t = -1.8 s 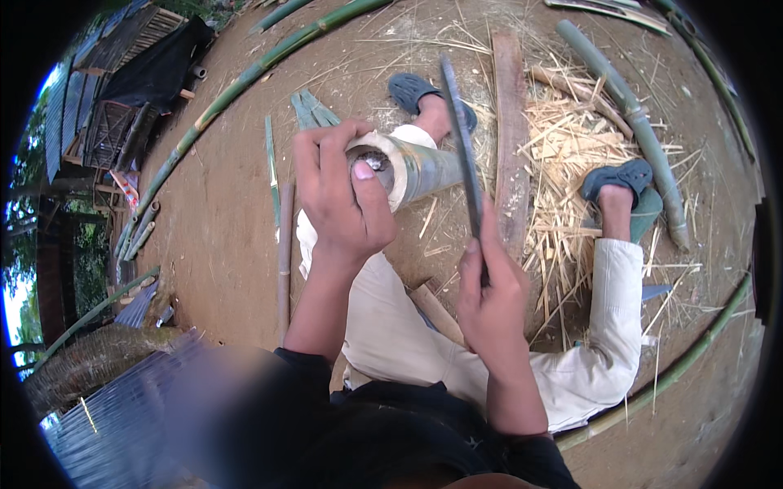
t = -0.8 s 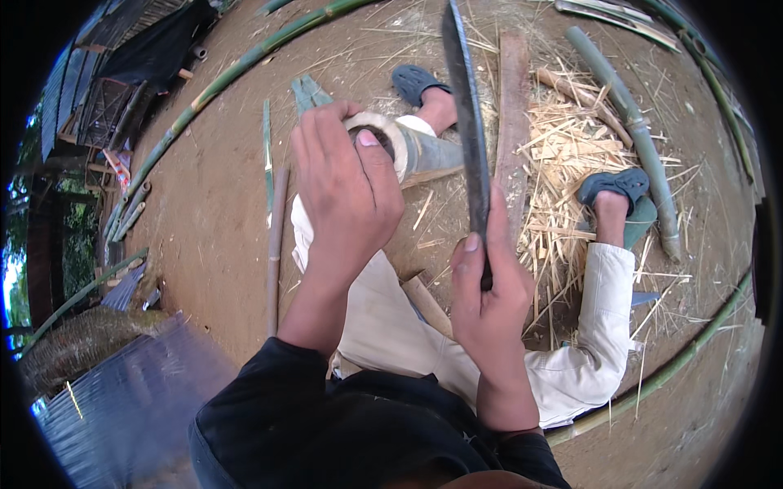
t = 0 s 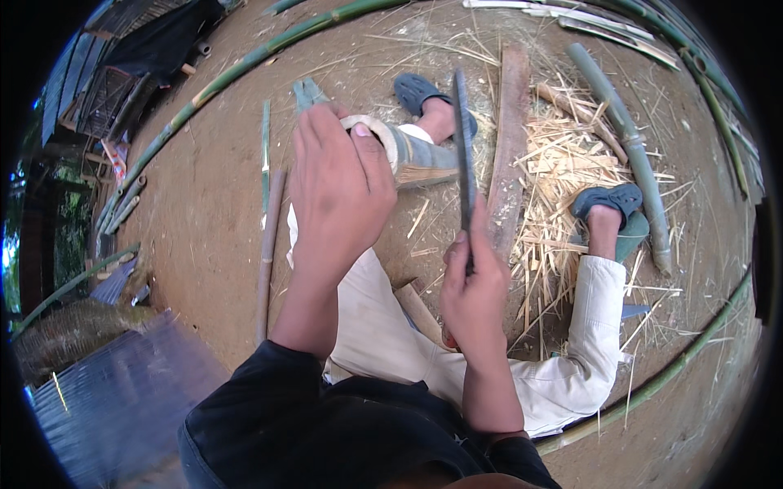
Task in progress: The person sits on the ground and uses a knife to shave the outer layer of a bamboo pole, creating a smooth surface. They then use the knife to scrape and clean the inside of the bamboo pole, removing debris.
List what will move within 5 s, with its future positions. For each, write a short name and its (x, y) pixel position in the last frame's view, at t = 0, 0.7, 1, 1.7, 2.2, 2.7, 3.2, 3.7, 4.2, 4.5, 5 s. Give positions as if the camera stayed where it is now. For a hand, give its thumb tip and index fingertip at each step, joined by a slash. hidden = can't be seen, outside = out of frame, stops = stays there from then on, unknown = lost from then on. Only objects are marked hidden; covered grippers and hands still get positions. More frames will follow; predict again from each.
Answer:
short thick green bamboo tube: (414, 155) (416, 152) (414, 155) (406, 157) (412, 162) (441, 109) (510, 120) (491, 208) (456, 212) (454, 207) (450, 209)
machete with wooden handle: (467, 183) (452, 163) (441, 173) (444, 169) (493, 226) (517, 259) (523, 239) (523, 239) (523, 239) (512, 273) (521, 252)
left hand: (367, 131)/(346, 119) (378, 122)/(360, 121) (372, 127)/(352, 125) (357, 127)/(344, 124) (380, 131)/(379, 107) (421, 28)/(415, 22) outside (394, 237)/(406, 250) (358, 242)/(373, 245) (354, 232)/(368, 235) (352, 237)/(364, 241)
right hand: (461, 238)/(476, 189) (442, 257)/(466, 195) (450, 245)/(468, 193) (441, 241)/(458, 190) (487, 256)/(491, 240) (492, 272)/(521, 261) (460, 164)/(493, 145) (485, 190)/(491, 200) (491, 206)/(478, 223) (485, 309)/(510, 301) (496, 295)/(522, 276)

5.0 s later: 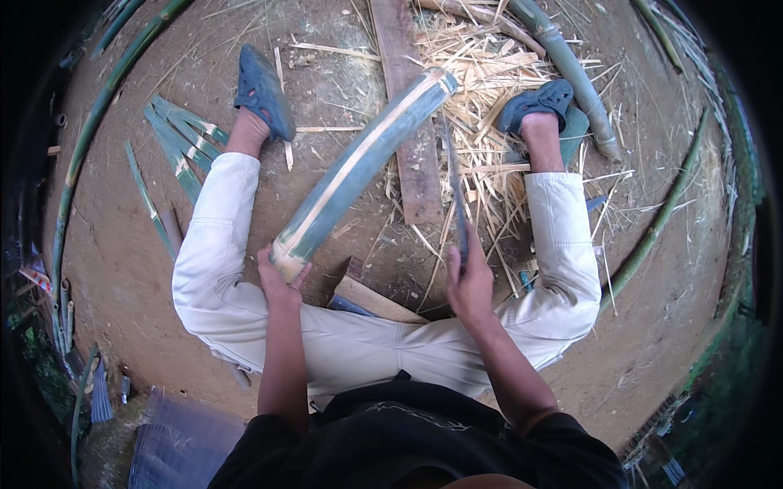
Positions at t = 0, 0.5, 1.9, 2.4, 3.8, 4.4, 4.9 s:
short thick green bamboo tube: (356, 167) (361, 165) (364, 163) (367, 163) (504, 31) (466, 46) (445, 68)
machete with wooden handle: (459, 208) (444, 110) (424, 131) (465, 107) (587, 297) hidden hidden
left hand: (265, 249)/(279, 243) (264, 244)/(279, 242) (269, 245)/(291, 240) (273, 242)/(297, 237) unknown
right hand: (443, 250)/(465, 220) (471, 150)/(484, 143) (468, 146)/(482, 139) (479, 126)/(494, 126) (531, 286)/(519, 292) (688, 241)/(690, 197) (651, 110)/(640, 138)

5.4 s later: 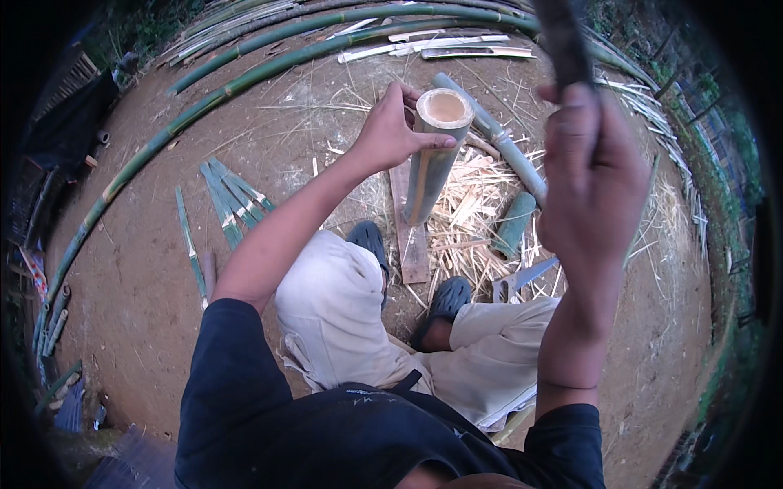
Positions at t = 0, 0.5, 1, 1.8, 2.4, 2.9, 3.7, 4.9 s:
short thick green bamboo tube: (431, 161) (434, 163) (455, 152) (452, 117) (458, 127) (443, 134) (452, 146) (427, 149)
machete with wooden handle: (565, 49) (461, 120) (428, 123) (423, 82) (435, 86) (433, 88) (442, 117) (394, 135)
brown wooden club: (481, 144) (481, 144) (481, 144) (481, 144) (536, 110) (535, 105) (530, 91) (487, 120)
left hand: (453, 145)/(413, 102) (433, 158)/(399, 158) (404, 216)/(388, 200) (386, 125)/(374, 92) (406, 130)/(386, 125) (408, 131)/(384, 130) (411, 155)/(380, 149) (378, 162)/(343, 160)
right hand: (556, 101)/(542, 112) (481, 159)/(488, 180) (409, 120)/(384, 158) (481, 159)/(481, 149) (550, 144)/(556, 162) (668, 135)/(671, 119) (573, 147)/(586, 164) (546, 157)/(549, 179)

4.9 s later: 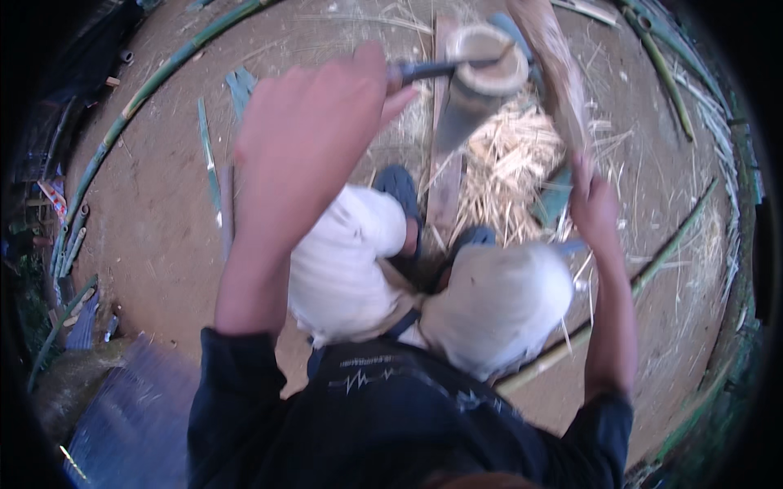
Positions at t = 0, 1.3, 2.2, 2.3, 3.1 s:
short thick green bamboo tube: (473, 95) (501, 84) (432, 53) (435, 52) (479, 60)
machete with wooden handle: (431, 70) (448, 119) (423, 115) (425, 114) (437, 114)
brown wooden club: (560, 79) (559, 119) (554, 54) (566, 55) (523, 105)
left hand: (405, 100)/(359, 94) (447, 131)/(421, 126) (415, 132)/(393, 132) (417, 131)/(396, 131) (424, 124)/(413, 121)
right hand: (617, 142)/(612, 166) (567, 155)/(577, 162) (544, 119)/(538, 139) (538, 124)/(536, 143) (525, 146)/(530, 166)

